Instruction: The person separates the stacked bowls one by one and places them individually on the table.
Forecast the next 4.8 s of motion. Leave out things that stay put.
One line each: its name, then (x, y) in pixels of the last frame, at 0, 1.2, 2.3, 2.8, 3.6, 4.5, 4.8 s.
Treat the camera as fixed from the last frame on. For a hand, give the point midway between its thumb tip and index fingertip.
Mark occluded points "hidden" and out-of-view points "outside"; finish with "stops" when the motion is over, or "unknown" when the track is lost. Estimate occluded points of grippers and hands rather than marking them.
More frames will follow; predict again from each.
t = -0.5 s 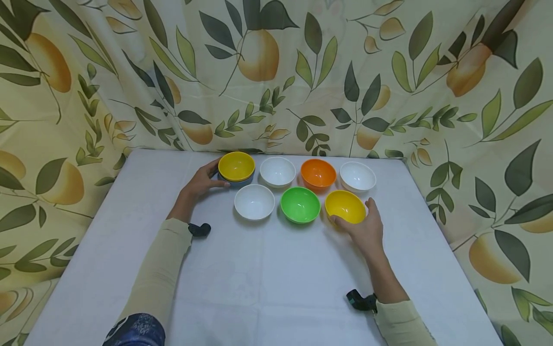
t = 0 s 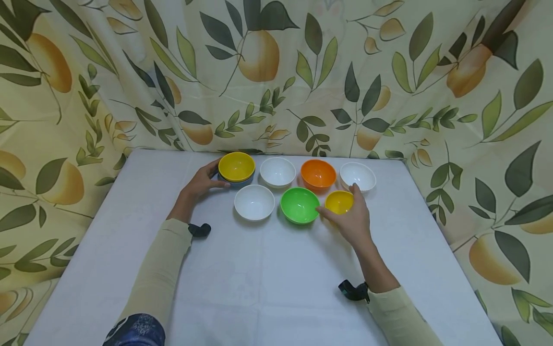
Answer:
right hand: (347, 194) (287, 172) (262, 161) (256, 164) (252, 170) stops

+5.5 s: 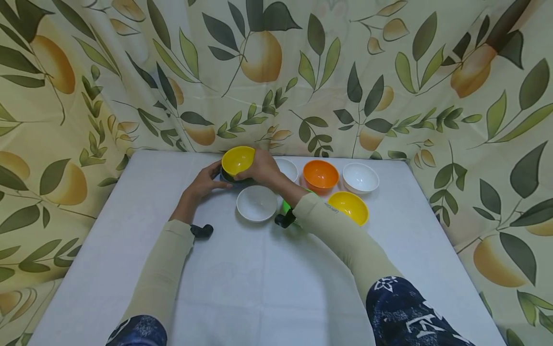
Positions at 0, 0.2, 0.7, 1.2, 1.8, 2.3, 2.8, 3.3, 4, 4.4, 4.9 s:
yellow plastic bowl: (239, 161) (240, 159) (249, 159) (262, 165) (283, 169) (302, 171) (321, 181) (346, 191) (381, 193) (393, 199) (394, 208)
right hand: (252, 166) (253, 164) (262, 163) (276, 168) (299, 171) (314, 175) (334, 184) (358, 193) (391, 196) (403, 203) (407, 215)

